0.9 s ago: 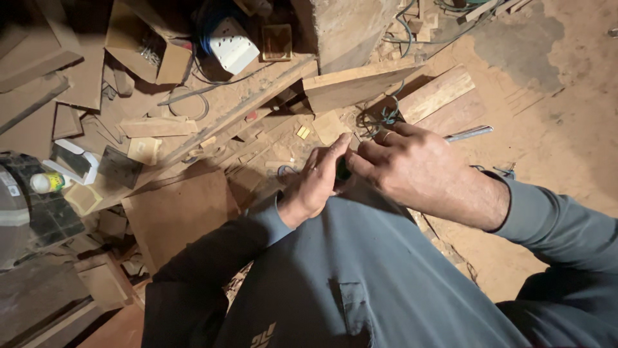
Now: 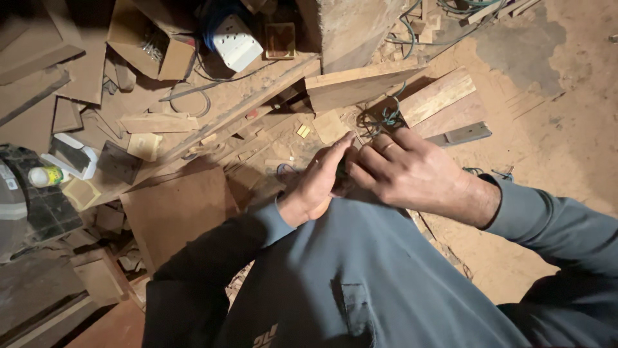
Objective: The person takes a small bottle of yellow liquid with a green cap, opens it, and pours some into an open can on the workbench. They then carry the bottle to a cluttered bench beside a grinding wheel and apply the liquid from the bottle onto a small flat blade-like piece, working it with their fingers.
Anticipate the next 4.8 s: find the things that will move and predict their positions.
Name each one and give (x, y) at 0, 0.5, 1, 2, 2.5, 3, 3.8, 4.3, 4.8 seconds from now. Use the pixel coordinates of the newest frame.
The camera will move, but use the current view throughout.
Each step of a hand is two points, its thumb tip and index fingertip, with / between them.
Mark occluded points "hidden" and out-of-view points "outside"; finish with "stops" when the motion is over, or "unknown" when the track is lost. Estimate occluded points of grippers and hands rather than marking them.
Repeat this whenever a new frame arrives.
small bottle with green cap: (340, 173) (343, 177) (339, 164) (333, 141) (347, 129) (350, 132) (207, 194) (177, 204) (50, 238)
flat metal blade: (458, 136) (461, 128) (454, 119) (477, 101) (496, 124) (463, 134) (236, 172) (127, 135) (90, 177)
left hand: (348, 133)/(348, 159) (348, 133)/(355, 164) (349, 121)/(350, 160) (331, 98)/(334, 110) (348, 99)/(351, 133) (346, 99)/(352, 122) (179, 192)/(207, 192) (149, 205)/(182, 202) (33, 253)/(40, 240)
right hand: (374, 171)/(361, 158) (377, 167)/(367, 162) (373, 153)/(360, 146) (379, 130)/(366, 104) (399, 127)/(394, 119) (381, 139)/(378, 132) (264, 191)/(241, 184) (142, 146)/(142, 144) (102, 179)/(91, 173)

